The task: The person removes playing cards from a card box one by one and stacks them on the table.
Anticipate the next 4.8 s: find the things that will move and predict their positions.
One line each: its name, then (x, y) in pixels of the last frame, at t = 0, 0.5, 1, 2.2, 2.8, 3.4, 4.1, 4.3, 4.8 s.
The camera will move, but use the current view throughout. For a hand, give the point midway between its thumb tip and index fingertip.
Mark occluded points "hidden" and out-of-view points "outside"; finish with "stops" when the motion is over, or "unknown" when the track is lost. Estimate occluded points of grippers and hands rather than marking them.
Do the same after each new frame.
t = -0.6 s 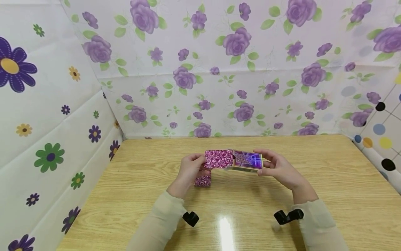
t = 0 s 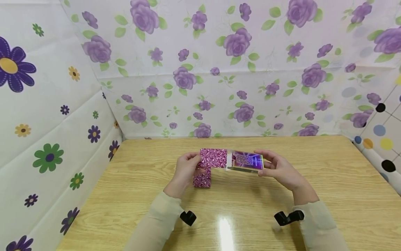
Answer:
pink patterned playing card: (214, 158) (210, 158) (207, 159) (201, 162) (200, 163) (199, 165) (199, 167) (200, 168) (201, 171)
left hand: (200, 155) (197, 154) (195, 153) (193, 152) (192, 152) (191, 151) (192, 155) (192, 156) (193, 158)

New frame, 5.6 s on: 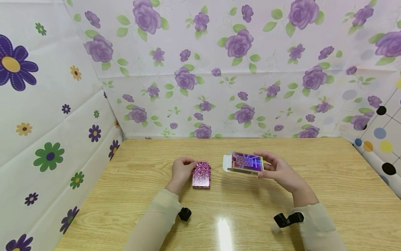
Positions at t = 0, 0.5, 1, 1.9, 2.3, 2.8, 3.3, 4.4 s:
pink patterned playing card: (201, 174) (202, 175) (202, 176) (203, 176) (203, 177) (204, 177) (206, 182) (206, 182)

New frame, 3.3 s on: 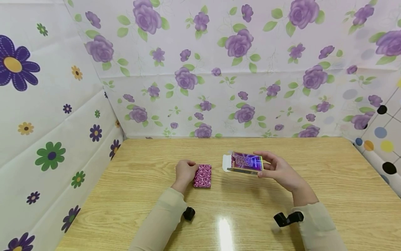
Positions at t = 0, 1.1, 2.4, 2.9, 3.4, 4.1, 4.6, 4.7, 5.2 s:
left hand: (196, 163) (195, 157) (203, 155) (207, 155) (211, 155) (218, 156) (220, 158) stops

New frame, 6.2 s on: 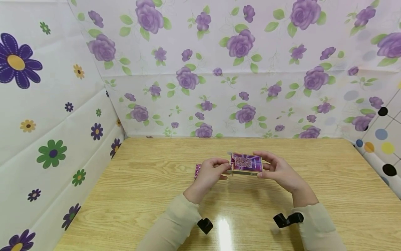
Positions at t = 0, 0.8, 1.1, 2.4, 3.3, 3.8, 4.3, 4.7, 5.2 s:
left hand: (227, 162) (228, 163) (228, 162) (227, 163) (222, 161) (220, 160) (218, 158) stops

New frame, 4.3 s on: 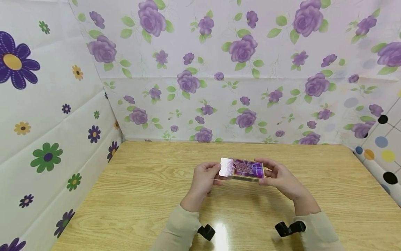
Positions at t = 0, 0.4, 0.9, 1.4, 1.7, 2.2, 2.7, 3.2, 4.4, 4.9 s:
pink patterned playing card: (227, 167) (228, 167) (227, 166) (225, 164) (224, 163) (221, 162) (219, 161) (215, 161) (206, 165) (204, 166)
left hand: (219, 163) (219, 163) (217, 163) (213, 161) (211, 160) (207, 158) (203, 156) (200, 154) (194, 154) (194, 156)

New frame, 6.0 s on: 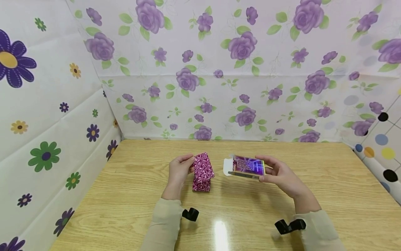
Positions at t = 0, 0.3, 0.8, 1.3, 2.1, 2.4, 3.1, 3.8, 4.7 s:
pink patterned playing card: (203, 167) (201, 169) (199, 172) (199, 173) (200, 176) (201, 176) (202, 179) stops
left hand: (192, 156) (191, 156) (190, 160) (192, 160) (194, 162) (194, 163) (195, 165) stops

